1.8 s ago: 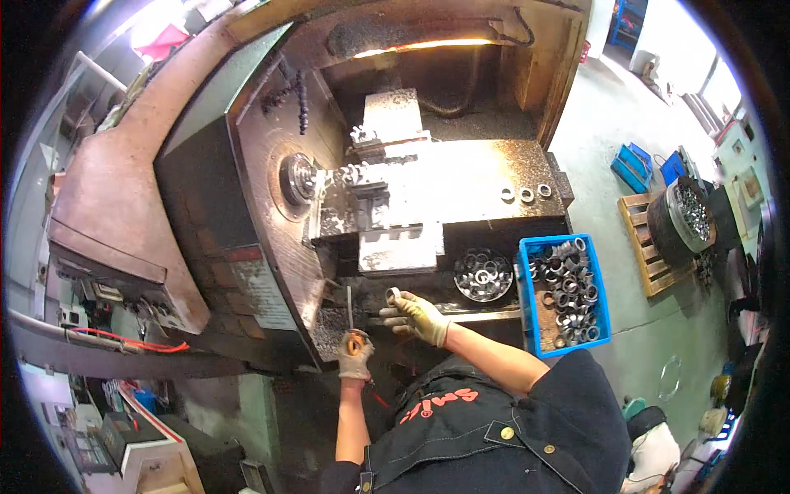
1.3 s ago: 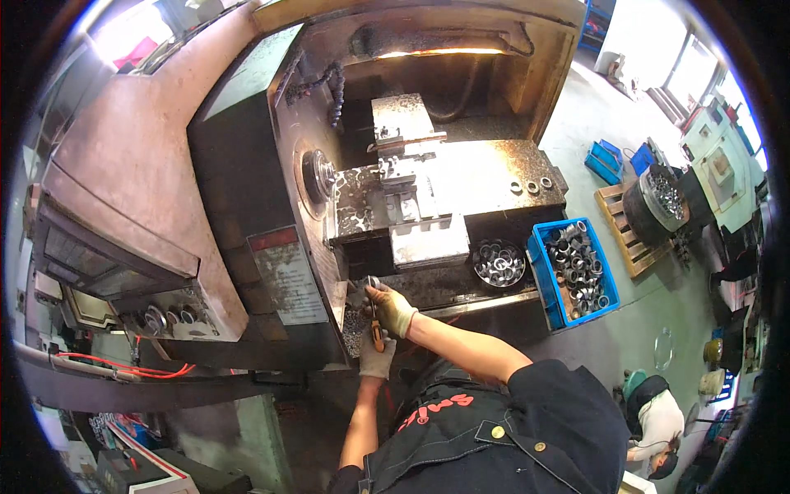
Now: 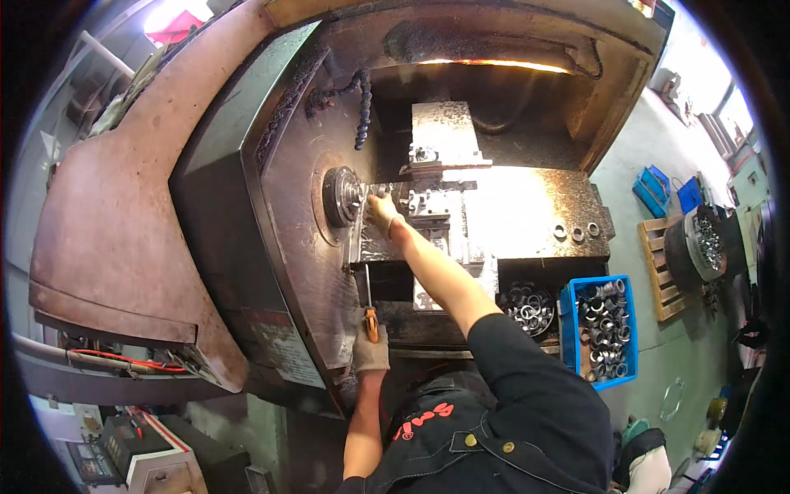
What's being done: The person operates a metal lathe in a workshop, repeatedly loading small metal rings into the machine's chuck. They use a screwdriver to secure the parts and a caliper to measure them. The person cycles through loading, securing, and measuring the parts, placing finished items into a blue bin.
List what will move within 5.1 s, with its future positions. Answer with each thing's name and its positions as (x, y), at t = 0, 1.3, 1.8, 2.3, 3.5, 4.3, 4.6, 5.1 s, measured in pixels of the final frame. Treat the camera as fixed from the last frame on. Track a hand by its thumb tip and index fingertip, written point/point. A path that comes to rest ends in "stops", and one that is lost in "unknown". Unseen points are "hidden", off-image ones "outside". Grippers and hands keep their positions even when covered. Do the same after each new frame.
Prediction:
orange-handled screwdriver: (369, 306) (363, 273) (368, 257) (368, 244) (355, 250) (362, 255) (379, 303) (283, 461)
small metal ring: (380, 194) (374, 212) (361, 231) (379, 218) (375, 218) (359, 199) (354, 201) (360, 191)
left hand: (383, 327)/(369, 316) (375, 294)/(365, 286) (381, 280)/(371, 272) (374, 266)/(363, 260) (362, 271)/(351, 266) (368, 276)/(355, 273) (393, 322)/(379, 311) (314, 449)/(308, 441)
right hand: (367, 195)/(371, 192) (369, 194)/(366, 197) (365, 225)/(358, 230) (376, 219)/(372, 220) (376, 212)/(372, 215) (358, 197)/(358, 196) (356, 199)/(356, 198) (361, 194)/(362, 186)

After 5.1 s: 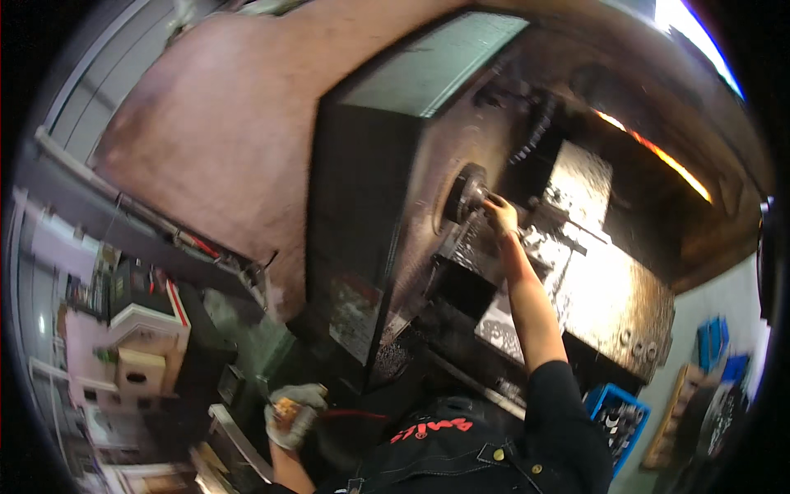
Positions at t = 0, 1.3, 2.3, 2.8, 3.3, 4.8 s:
orange-handled screwdriver: (283, 406) (268, 291) (294, 288) (336, 381) (461, 477) (390, 493)
small metal ring: hidden hidden hidden hidden (493, 464) outside
dark sliding lathe door with worn label: (358, 228) (358, 228) (318, 286) (383, 303) (494, 303) hidden
left hand: (318, 410)/(316, 401) (257, 307)/(261, 288) (269, 315)/(269, 291) (341, 396)/(344, 389) (449, 479)/(458, 476) (394, 491)/(397, 489)
right hand: (482, 200)/(485, 192) (489, 199)/(492, 193) (366, 390)/(374, 386) (395, 419)/(401, 406) (491, 468)/(497, 456) outside

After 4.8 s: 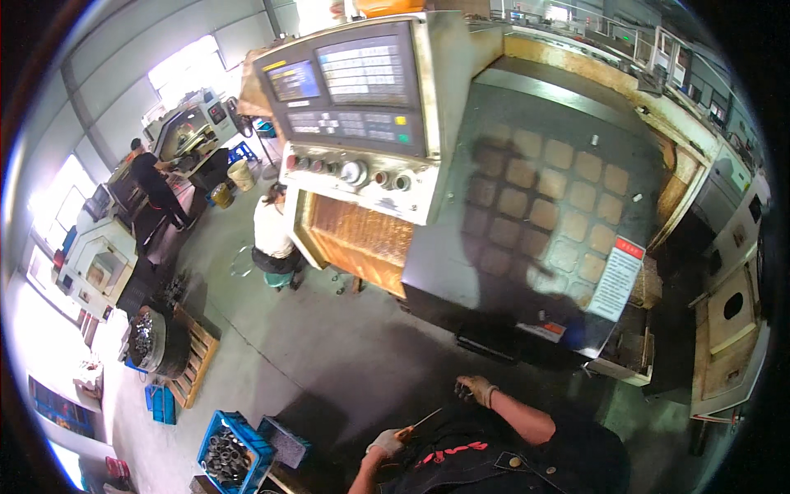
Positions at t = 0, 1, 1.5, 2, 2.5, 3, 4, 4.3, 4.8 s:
orange-handled screwdriver: (412, 427) (506, 402) (515, 399) (515, 401) (430, 393) (412, 399) (384, 402) (393, 404) (398, 406)
small metal ring: (463, 390) (613, 367) (596, 353) (598, 348) hidden hidden hidden hidden hidden
gray sliding lathe door with red and white label: (537, 216) (537, 216) (537, 216) (537, 216) (538, 209) (540, 208) (481, 188) (473, 185) (472, 181)
left hand: (406, 438)/(407, 433) (499, 408)/(502, 399) (507, 408)/(513, 399) (502, 411)/(509, 401) (425, 409)/(427, 397) (409, 415)/(409, 411) (393, 416)/(392, 406) (399, 419)/(396, 408) (404, 423)/(398, 412)
right hand: (456, 378)/(454, 386) (611, 375)/(614, 359) (594, 358)/(596, 343) (588, 355)/(594, 342) (609, 329)/(604, 320) (614, 331)/(607, 322) (524, 295)/(514, 288) (512, 290)/(499, 286) (509, 289)/(497, 286)

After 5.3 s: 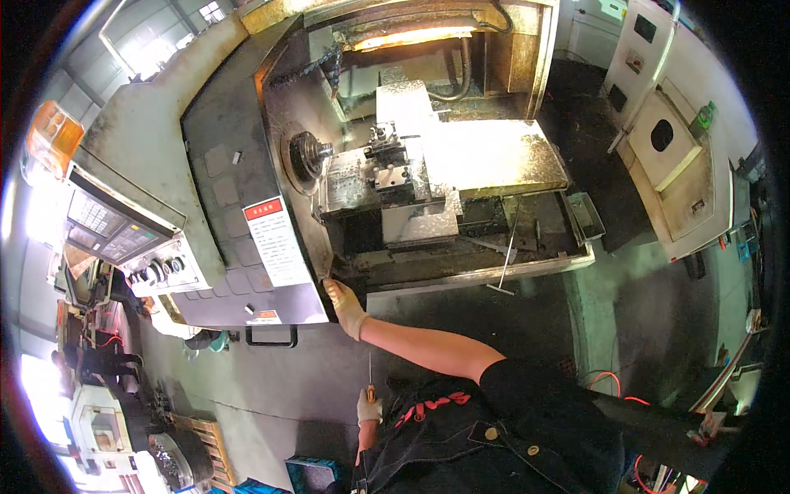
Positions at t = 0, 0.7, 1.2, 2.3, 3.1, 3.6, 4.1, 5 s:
orange-handled screwdriver: (370, 384) (375, 356) (364, 330) (365, 301) (349, 249) (338, 202) (338, 187) (343, 192)
small metal ring: hidden (321, 296) (345, 198) (376, 204) hidden hidden (348, 149) (348, 144)
small metal ring: (327, 151) (327, 151) (327, 151) (327, 151) (346, 149) (354, 148) hidden hidden
gray sliding lathe door with red and white label: (237, 216) (224, 190) stops
left hand: (381, 394)/(372, 387) (381, 362)/(375, 354) (366, 345)/(361, 333) (366, 317)/(358, 315) (355, 265)/(345, 257) (341, 218)/(332, 215) (339, 205)/(332, 204) (342, 210)/(335, 207)
right hand: (331, 277)/(326, 279) (336, 300)/(333, 298) (349, 210)/(356, 208) (377, 215)/(378, 218) (352, 155)/(359, 150) (357, 147)/(355, 152) (348, 152)/(348, 154) (346, 152)/(349, 144)

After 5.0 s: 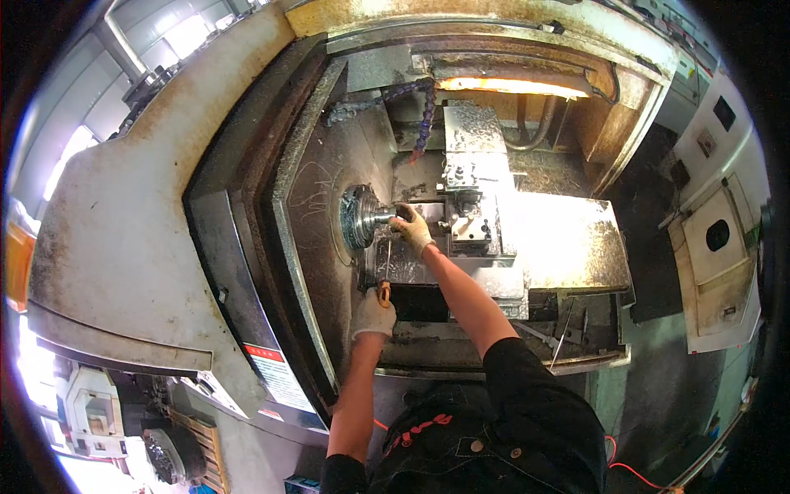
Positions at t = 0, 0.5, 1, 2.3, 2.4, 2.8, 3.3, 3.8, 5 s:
orange-handled screwdriver: (386, 280) (356, 457) (228, 409) (242, 403) (240, 402) (272, 432) (387, 480) outside outside
small metal ring: hidden hidden hidden (344, 430) (345, 433) (391, 439) (522, 455) (562, 424) outside
gray sliding lathe door with red and white label: (241, 309) (241, 309) (241, 309) (285, 294) (284, 293) (294, 275) (386, 295) (449, 275) hidden
left hand: (385, 305)/(375, 297) (353, 453)/(342, 433) (228, 421)/(222, 410) (245, 423)/(238, 401) (243, 422)/(235, 399) (297, 441)/(281, 429) (397, 490)/(391, 485) outside outside
right hand: (390, 221)/(393, 207) (396, 217)/(399, 201) (391, 215)/(393, 202) (334, 422)/(333, 401) (334, 422)/(330, 400) (374, 430)/(372, 412) (515, 435)/(506, 418) (570, 399)/(564, 403) outside

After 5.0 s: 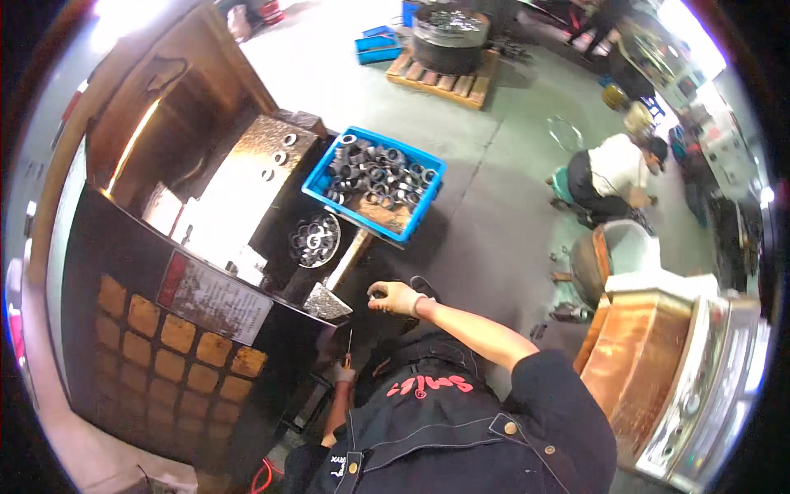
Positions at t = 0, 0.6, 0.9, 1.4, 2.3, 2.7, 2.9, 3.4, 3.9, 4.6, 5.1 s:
orange-handled screwdriver: (348, 353) (366, 410) (386, 418) hidden hidden (362, 397) (361, 404) (360, 422) (308, 384) (182, 300) (204, 348)
small metal ring: (377, 294) (310, 241) hidden hidden hidden hidden hidden hidden hidden hidden hidden
small metal ring: hidden hidden hidden (376, 202) (393, 220) (303, 294) (294, 306) (266, 318) (241, 328) (267, 296) (182, 310)
dark sliding lathe door with worn label: (167, 333) (167, 333) (167, 333) (167, 333) (167, 333) (172, 330) (160, 333) (151, 392) (130, 414) stops
left hand: (352, 359)/(345, 350) (383, 417)/(369, 404) (403, 414)/(388, 413) (361, 386)/(354, 384) (356, 369)/(349, 362) (371, 402)/(363, 396) (377, 414)/(368, 409) (372, 429)/(361, 425) (322, 394)/(313, 389) (192, 313)/(191, 316) (218, 350)/(215, 351)
right hand: (375, 303)/(375, 296) (316, 246)/(314, 244) (316, 244)/(311, 238) (382, 214)/(381, 209) (387, 220)/(381, 226) (298, 297)/(295, 306) (291, 305)/(286, 316) (254, 375)/(254, 386) (240, 332)/(250, 344) (266, 297)/(272, 307) (183, 316)/(186, 314)

